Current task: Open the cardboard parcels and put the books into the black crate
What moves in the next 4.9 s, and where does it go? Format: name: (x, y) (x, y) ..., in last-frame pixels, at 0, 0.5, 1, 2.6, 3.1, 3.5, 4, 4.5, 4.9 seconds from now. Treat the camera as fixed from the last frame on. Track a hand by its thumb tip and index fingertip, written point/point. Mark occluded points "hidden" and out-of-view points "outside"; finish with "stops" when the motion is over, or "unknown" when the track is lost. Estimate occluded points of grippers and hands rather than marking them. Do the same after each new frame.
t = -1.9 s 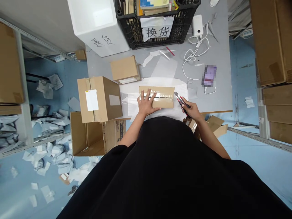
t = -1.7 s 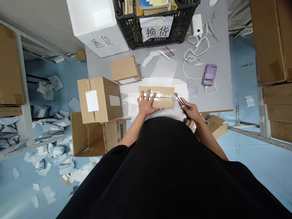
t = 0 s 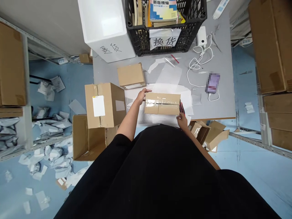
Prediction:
red and black utility knife: (182, 108) (182, 108) (182, 108) (182, 108) (182, 108) (182, 108) (183, 108) (186, 113) (188, 110)
left hand: (148, 89)/(152, 92) (146, 105)/(147, 106) (152, 110)/(151, 111) (146, 96)/(149, 98) (141, 107)/(142, 107) (141, 108)/(144, 106) (154, 105)/(146, 98) (168, 107)/(162, 96) (168, 112)/(162, 96)
right hand: (176, 115)/(176, 112) (177, 98)/(172, 96) (168, 88)/(166, 88) (181, 109)/(181, 103) (174, 93)/(173, 91) unknown

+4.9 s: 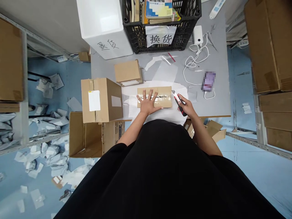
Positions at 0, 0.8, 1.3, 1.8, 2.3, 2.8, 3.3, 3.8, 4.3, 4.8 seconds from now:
red and black utility knife: (179, 104) (177, 102) (177, 111) (182, 111) (174, 112) (161, 114) stops
left hand: (163, 108)/(157, 92) (163, 108)/(157, 92) (163, 108)/(157, 92) (161, 108)/(157, 94) (150, 109)/(148, 99) (150, 109)/(148, 98) (148, 108)/(148, 105) (148, 113)/(148, 112) (139, 103)/(139, 102) (139, 96)/(140, 88)
right hand: (178, 103)/(177, 94) (179, 105)/(176, 97) (179, 113)/(177, 105) (183, 111)/(184, 104) (179, 103)/(178, 99) (164, 108)/(165, 96) (166, 107)/(166, 104) (165, 116)/(165, 112) (168, 106)/(168, 103) (167, 96)/(165, 86)

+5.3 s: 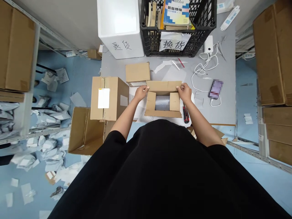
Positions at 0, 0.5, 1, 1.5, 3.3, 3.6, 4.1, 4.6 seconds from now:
blue illustrated children's book: (162, 103) (162, 103) (162, 103) (162, 103) (162, 103) (161, 103) (161, 102) (160, 97)
left hand: (148, 87)/(147, 93) (148, 89)/(150, 88) (160, 102)/(156, 88) (142, 98)/(141, 90) unknown
right hand: (177, 87)/(179, 87) (177, 87)/(176, 91) (168, 100)/(170, 93) (182, 99)/(179, 91) (164, 104)/(169, 97) (164, 104)/(169, 97) (161, 104)/(163, 98) (161, 101)/(160, 94)

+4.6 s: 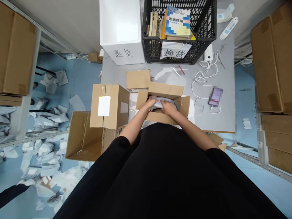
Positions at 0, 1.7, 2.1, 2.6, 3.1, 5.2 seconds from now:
small taped cardboard parcel: (163, 104) (167, 90) (167, 90) (167, 90) (167, 90) (215, 156)
blue illustrated children's book: (161, 104) (158, 116) (158, 122) (160, 119) stops
left hand: (158, 100)/(155, 96) (155, 115)/(155, 114) (156, 119)/(155, 117) (157, 118)/(155, 116) (143, 100)/(146, 99) (215, 152)/(214, 149)
right hand: (162, 109)/(160, 101) (166, 117)/(165, 111) (163, 121)/(164, 118) (164, 118)/(167, 116) (177, 108)/(176, 106) unknown

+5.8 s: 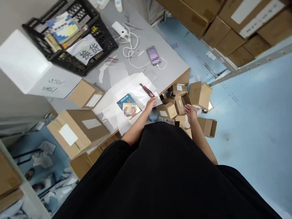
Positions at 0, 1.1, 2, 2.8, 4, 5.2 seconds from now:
blue illustrated children's book: (129, 106) (128, 106) (128, 105) (116, 103) (125, 106) (130, 105)
right hand: (189, 105)/(187, 105) (133, 106)/(135, 102) (133, 106)/(133, 102) (114, 105)/(117, 102) (124, 106)/(126, 102) (133, 102)/(134, 97)

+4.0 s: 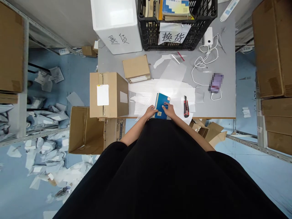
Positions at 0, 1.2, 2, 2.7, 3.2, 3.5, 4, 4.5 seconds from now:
blue illustrated children's book: (162, 106) (163, 107) (162, 99) (161, 105) (161, 105) (161, 102) (161, 102) (160, 105)
left hand: (159, 111)/(155, 110) (155, 112)/(155, 110) (155, 101)/(155, 97) (155, 105)/(154, 102) (154, 109)/(156, 103) (153, 107)/(156, 100) (155, 101)/(154, 103) (154, 105)/(154, 104)
right hand: (162, 106)/(165, 104) (170, 108)/(172, 104) (169, 102)/(170, 100) (167, 107)/(168, 106) (167, 110)/(168, 104) (170, 107)/(168, 101) (168, 99)/(169, 100) (166, 107)/(167, 104)

